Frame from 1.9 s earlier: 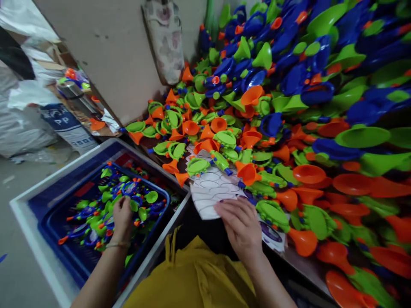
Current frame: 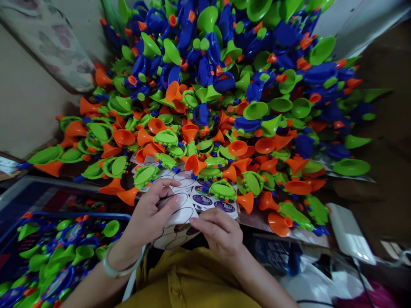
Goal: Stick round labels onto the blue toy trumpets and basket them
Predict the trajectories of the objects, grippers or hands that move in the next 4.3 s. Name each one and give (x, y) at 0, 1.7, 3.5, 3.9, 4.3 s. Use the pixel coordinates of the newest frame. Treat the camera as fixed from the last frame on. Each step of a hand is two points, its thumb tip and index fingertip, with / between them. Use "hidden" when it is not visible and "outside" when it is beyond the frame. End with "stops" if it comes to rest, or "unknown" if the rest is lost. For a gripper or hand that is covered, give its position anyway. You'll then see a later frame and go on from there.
nearly empty white label sheet: (179, 214) (176, 208) (176, 186) (180, 191) (157, 182)
colourful oval picture label: hidden (213, 217) hidden hidden (283, 82)
left hand: (181, 195)/(179, 187) (178, 180)/(178, 180) outside (179, 177)/(182, 171) (221, 197)/(231, 197)
right hand: (200, 224)/(187, 219) (200, 234)/(201, 223) unknown

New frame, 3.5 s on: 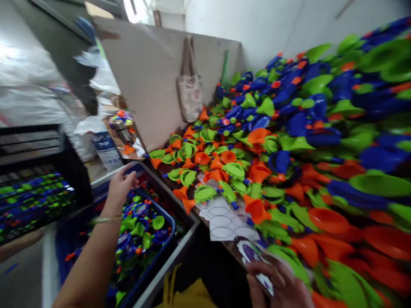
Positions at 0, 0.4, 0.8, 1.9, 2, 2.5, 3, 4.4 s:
blue toy trumpet with green bell: (384, 155) (384, 155) (384, 155) (233, 224) (246, 254) (235, 240) (235, 243) (231, 241)
nearly empty white label sheet: (225, 221) (234, 232) (226, 214) stops
purple oval label: hidden hidden hidden hidden (371, 242) (272, 260) (259, 260) (267, 259)
colourful oval picture label: hidden hidden outside outside outside (376, 241) (345, 241) (346, 265)
left hand: (137, 171)/(133, 167) (244, 221)/(247, 215) (292, 279)/(310, 291) (251, 238)/(260, 222) (263, 277)/(276, 248) (248, 258)/(242, 216) (254, 281)/(249, 224) (255, 267)/(251, 229)

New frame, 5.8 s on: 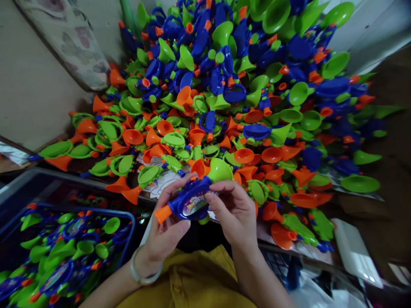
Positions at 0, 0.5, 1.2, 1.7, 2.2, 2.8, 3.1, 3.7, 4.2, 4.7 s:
white sheet of purple oval labels: hidden hidden hidden (206, 208) (205, 206) (206, 204) (208, 204) (206, 218) (215, 208) (213, 209)
colourful oval picture label: (195, 205) (193, 203) (186, 204) hidden hidden hidden hidden hidden hidden hidden
left hand: (188, 218)/(181, 183) (187, 209)/(181, 183) (180, 208)/(171, 187) unknown
right hand: (205, 193)/(208, 189) (204, 192)/(206, 190) (204, 183)/(223, 167) (203, 210)/(199, 205) (207, 214)/(200, 201) (213, 213)/(202, 203) (220, 210)/(205, 203) (232, 241)/(220, 241) (233, 229)/(235, 209) (226, 227)/(227, 217)

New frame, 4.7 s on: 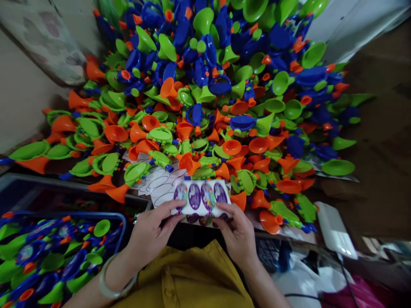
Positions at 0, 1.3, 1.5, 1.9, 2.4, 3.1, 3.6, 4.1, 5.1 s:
blue toy trumpet with green bell: (243, 123) (243, 123) (243, 123) (243, 123) (243, 123) (257, 119) (195, 210) (175, 189) (176, 187)
white sheet of purple oval labels: (201, 200) (181, 210) (173, 212) (182, 202) (169, 196) (181, 186) (162, 179) stops
colourful oval picture label: hidden (165, 295) (183, 172) (182, 204) (295, 131) (408, 80) (238, 117) (116, 212) (222, 150)
purple oval label: hidden hidden hidden hidden (243, 147) (338, 91) (200, 136) (194, 153) (179, 189)
left hand: (178, 214)/(185, 204) (162, 188)/(163, 196) (165, 191)/(167, 198) (166, 190)/(166, 198) (158, 179)/(164, 182) (173, 183)/(179, 183) (190, 194)/(199, 186) (191, 202)/(188, 187) (179, 197)/(169, 187)
right hand: (215, 216)/(215, 207) (172, 278)/(157, 272) (186, 214)/(189, 185) (192, 216)/(183, 213) (246, 162)/(304, 142) (287, 117)/(388, 95) (199, 168)/(245, 124) (151, 222)/(120, 210) (184, 188)/(226, 159)

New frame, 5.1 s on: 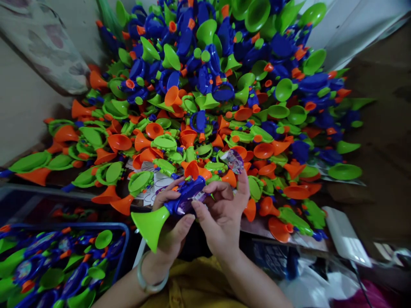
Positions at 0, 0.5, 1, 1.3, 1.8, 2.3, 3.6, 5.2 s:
blue toy trumpet with green bell: (184, 198) (182, 198) (181, 200) (181, 200) (210, 184) (187, 207) (180, 198) hidden
white sheet of purple oval labels: (161, 190) (161, 190) (161, 190) (161, 190) (161, 190) (161, 190) hidden (171, 195)
colourful oval picture label: (233, 161) (231, 159) (241, 159) (240, 159) (285, 160) (166, 218) (188, 205) hidden
purple oval label: (190, 203) (187, 203) (189, 205) (188, 204) (207, 193) hidden hidden hidden
left hand: (191, 211)/(178, 199) (189, 203)/(176, 198) (184, 208)/(174, 205) (184, 208)/(174, 203) (197, 210)/(194, 194) (194, 225)/(178, 188) (182, 211)/(173, 186) unknown
right hand: (194, 201)/(237, 170) (195, 200)/(237, 168) (202, 193)/(249, 172) (201, 191)/(245, 174) (213, 188)/(273, 173) (186, 279)/(193, 209) (188, 203)/(199, 198) (178, 205)/(172, 192)

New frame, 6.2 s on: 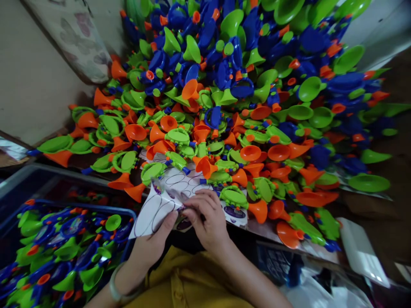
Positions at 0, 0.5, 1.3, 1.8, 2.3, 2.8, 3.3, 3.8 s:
white sheet of purple oval labels: (166, 208) (164, 205) (165, 198) (167, 196) (168, 199) (180, 197) (174, 201) hidden
colourful oval picture label: hidden (185, 195) (208, 210) (196, 204) (189, 208) (197, 193) (186, 265) (336, 132)
left hand: (175, 210)/(173, 203) (176, 207)/(174, 204) (168, 190)/(160, 177) (169, 188)/(162, 179) unknown
right hand: (184, 210)/(185, 205) (188, 205)/(186, 204) (196, 206)/(211, 185) (200, 209)/(203, 201) (198, 212)/(195, 213) (191, 217)/(197, 202) (184, 254)/(182, 254) (292, 148)/(353, 137)

